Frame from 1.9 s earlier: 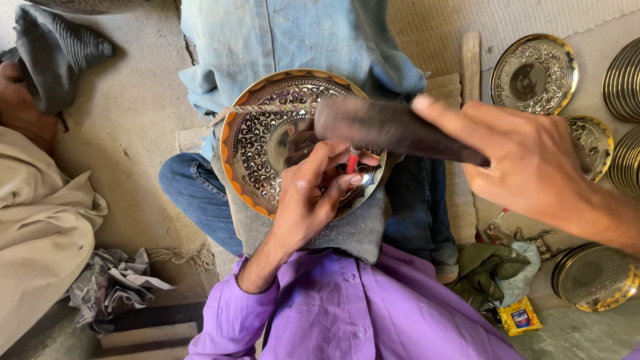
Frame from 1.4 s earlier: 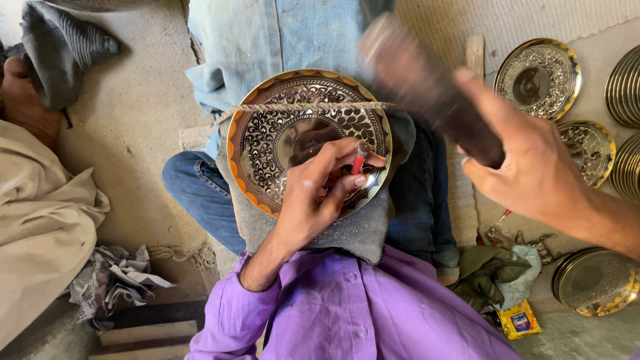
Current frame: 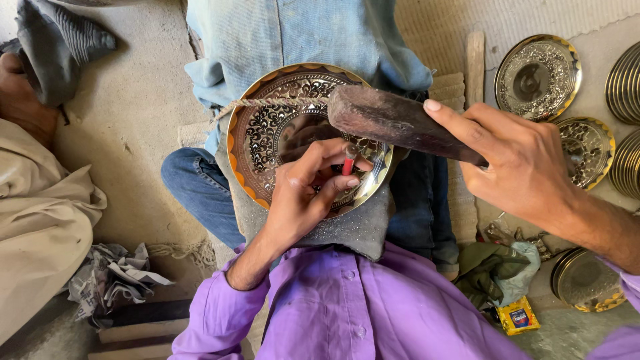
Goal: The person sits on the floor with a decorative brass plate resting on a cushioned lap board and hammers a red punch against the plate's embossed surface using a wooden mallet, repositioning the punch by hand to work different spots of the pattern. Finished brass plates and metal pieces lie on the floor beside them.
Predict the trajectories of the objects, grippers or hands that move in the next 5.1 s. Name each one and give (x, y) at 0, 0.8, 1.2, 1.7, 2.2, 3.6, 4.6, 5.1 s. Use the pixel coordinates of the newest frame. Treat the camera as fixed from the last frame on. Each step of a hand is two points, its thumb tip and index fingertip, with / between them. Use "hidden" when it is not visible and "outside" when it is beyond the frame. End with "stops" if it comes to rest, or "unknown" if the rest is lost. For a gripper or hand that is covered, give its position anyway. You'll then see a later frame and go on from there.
dark wooden mallet: (405, 122) (412, 116) (415, 117) (439, 92) (413, 128) (483, 135) (490, 79) (560, 76)
red metal punch: (348, 165) (350, 161) (353, 162) (357, 161) (357, 162) (322, 143) (353, 147) (354, 144)
left hand: (352, 176)/(350, 143) (352, 176)/(353, 143) (353, 175)/(352, 147) (357, 177)/(356, 144) (357, 177)/(357, 145) (338, 158)/(320, 125) (351, 159)/(356, 128) (353, 158)/(358, 129)
right hand: (474, 151)/(431, 103) (454, 161)/(437, 93) (460, 159)/(445, 90) (461, 163)/(437, 102) (467, 157)/(450, 92) (413, 177)/(450, 149) (450, 155)/(499, 95) (466, 146)/(535, 69)

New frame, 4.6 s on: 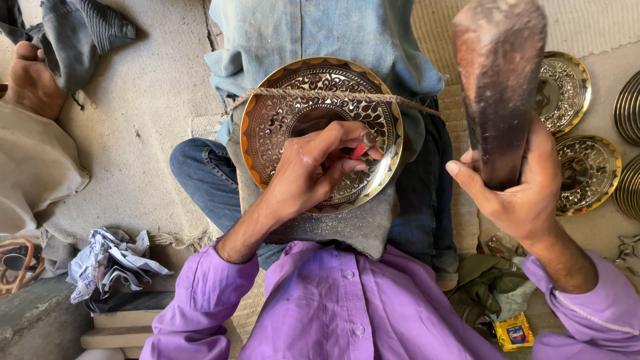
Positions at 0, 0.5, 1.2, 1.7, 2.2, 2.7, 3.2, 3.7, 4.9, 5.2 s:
dark wooden mallet: (500, 92) (570, 93) (461, 98) (416, 131) (470, 91) (433, 122) (463, 141) (519, 198) (552, 226) (457, 185)
red metal punch: (360, 150) (361, 147) (365, 149) (365, 150) (368, 149) (367, 143) (345, 120) (397, 169) stops
left hand: (357, 162)/(364, 132) (359, 161)/(366, 132) (362, 164)/(370, 129) (365, 165)/(371, 128) (368, 165)/(373, 128) (366, 159)/(371, 128) (352, 140)/(352, 103) (385, 180)/(423, 163) stops
right hand: (455, 165)/(508, 109) (472, 156)/(545, 84) (463, 163)/(471, 104) (465, 162)/(473, 102) (472, 160)/(479, 100) (476, 157)/(472, 99) (439, 182)/(478, 133) (447, 218)/(486, 201) (465, 215)/(532, 212) (461, 214)/(508, 188)

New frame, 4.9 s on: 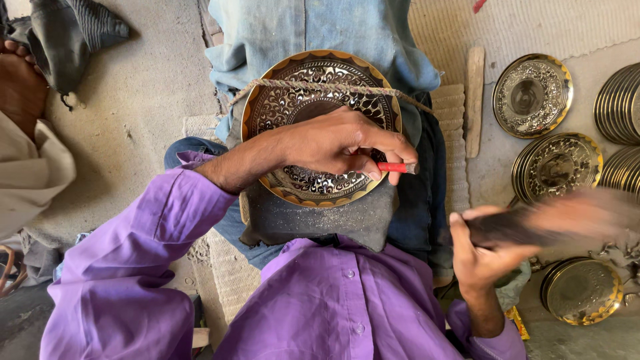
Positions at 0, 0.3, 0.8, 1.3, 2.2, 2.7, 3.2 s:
dark wooden mallet: (540, 222) (449, 184) (503, 179) (472, 183) (473, 182) (496, 155) (476, 149)
red metal punch: (394, 167) (395, 166) (397, 167) (397, 168) (382, 144) (388, 162) (386, 162)
left hand: (381, 179)/(419, 163) (380, 176)/(419, 162) (381, 175)/(421, 160) (378, 174)/(413, 165) (382, 166)/(397, 125) (383, 181)/(403, 149) (378, 178)/(392, 160)
right hand: (456, 214)/(521, 209) (453, 212)/(498, 185) (462, 207)/(501, 178) (462, 211)/(503, 181) (410, 188)/(434, 179) (462, 191)/(505, 164) (458, 179)/(482, 136)

